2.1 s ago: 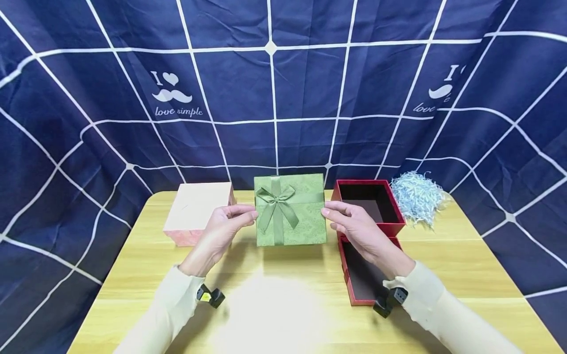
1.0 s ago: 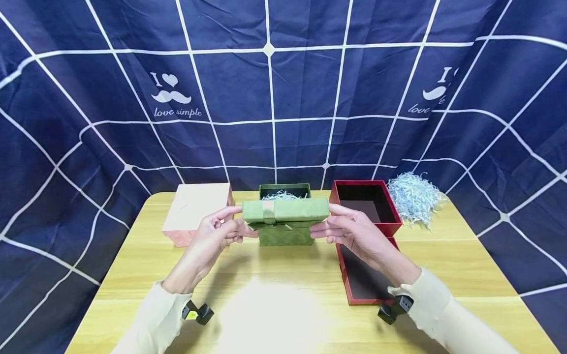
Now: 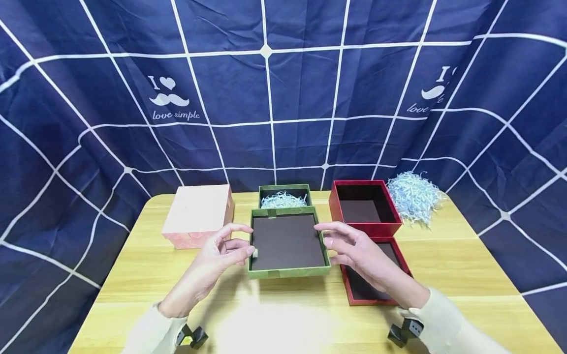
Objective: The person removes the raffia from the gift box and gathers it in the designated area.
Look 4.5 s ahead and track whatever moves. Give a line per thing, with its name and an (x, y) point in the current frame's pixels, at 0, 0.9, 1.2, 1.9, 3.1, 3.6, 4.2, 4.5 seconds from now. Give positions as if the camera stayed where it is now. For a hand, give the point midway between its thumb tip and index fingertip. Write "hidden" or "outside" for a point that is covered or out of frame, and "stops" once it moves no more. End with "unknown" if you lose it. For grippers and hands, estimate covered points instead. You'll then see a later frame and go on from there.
green gift box lid with ribbon bow: (288, 243) (289, 261) (289, 269) (290, 276) stops
left hand: (260, 242) (265, 258) (265, 265) (268, 272) (265, 266) (258, 245) (263, 220) (269, 214)
right hand: (328, 237) (329, 258) (329, 264) (325, 270) (321, 259) (324, 241) (316, 203) (303, 189)

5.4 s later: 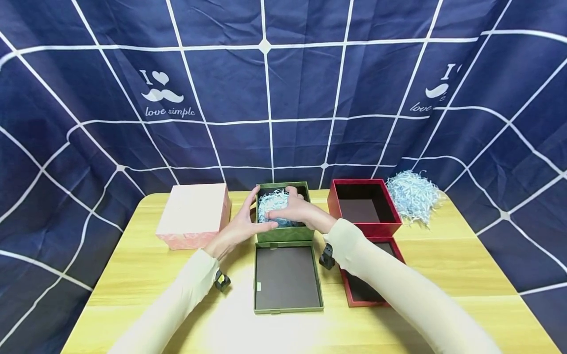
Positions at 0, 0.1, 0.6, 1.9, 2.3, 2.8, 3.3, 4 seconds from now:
clump of light blue raffia: (276, 207) (275, 208) (270, 208) (269, 209) (271, 208) (277, 203) (281, 194) (296, 175)
right hand: (284, 201) (283, 202) (277, 208) (274, 206) (275, 205) (287, 191) (296, 177) (312, 159)

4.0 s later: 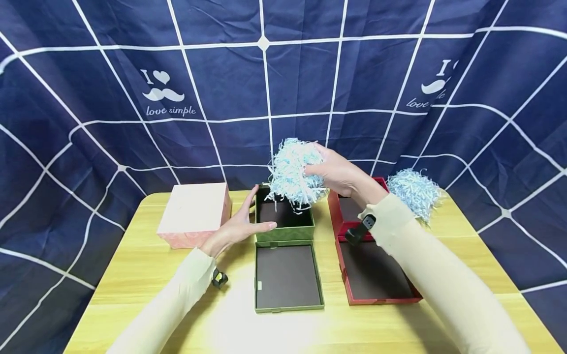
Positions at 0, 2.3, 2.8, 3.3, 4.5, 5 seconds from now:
clump of light blue raffia: (296, 174) hidden hidden (432, 209) (430, 215) (431, 216)

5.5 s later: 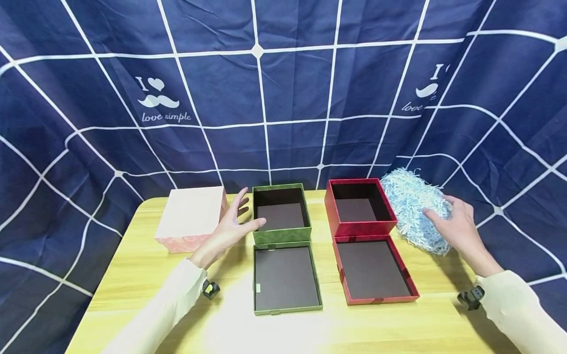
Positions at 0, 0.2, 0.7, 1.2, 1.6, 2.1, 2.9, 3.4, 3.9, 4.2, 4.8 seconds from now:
left hand: (262, 203) (260, 202) (254, 203) (240, 207) (218, 209) (180, 208) (155, 210) (163, 205) (173, 205) (176, 207) (177, 209)
right hand: (448, 203) (451, 202) (444, 204) (426, 208) (400, 201) (353, 194) (273, 200) (230, 203) (222, 203) stops

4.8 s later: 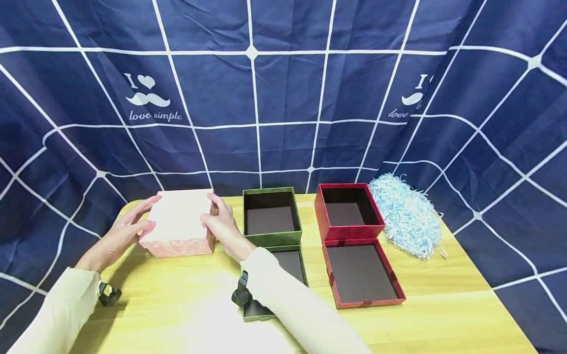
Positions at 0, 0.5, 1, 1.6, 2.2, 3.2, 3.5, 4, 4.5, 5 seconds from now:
pink gift box lid: (177, 217) (178, 216) (177, 210) (175, 209) (175, 213) (165, 220) (163, 226) (156, 250) (165, 273) (172, 282)
left hand: (165, 211) (164, 210) (162, 205) (152, 195) (146, 211) (130, 232) (130, 236) (120, 244) (135, 270) (142, 291)
right hand: (211, 209) (212, 209) (212, 202) (213, 200) (220, 203) (214, 221) (214, 226) (218, 234) (212, 263) (212, 279)

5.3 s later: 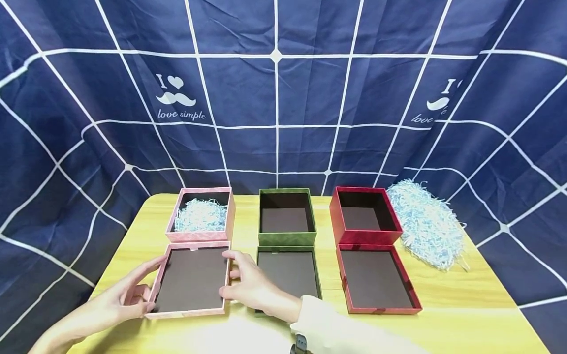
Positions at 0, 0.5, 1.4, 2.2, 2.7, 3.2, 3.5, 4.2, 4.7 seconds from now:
clump of light blue raffia: (201, 216) (201, 216) (201, 216) (201, 216) (201, 216) (201, 216) (201, 216) (193, 215) (191, 211)
left hand: (166, 284) (168, 286) (171, 281) (161, 255) (164, 221) (174, 210) (179, 208) (190, 207) (190, 208)
right hand: (227, 276) (227, 280) (224, 279) (225, 259) (226, 219) (210, 194) (205, 196) (203, 201) (198, 211)

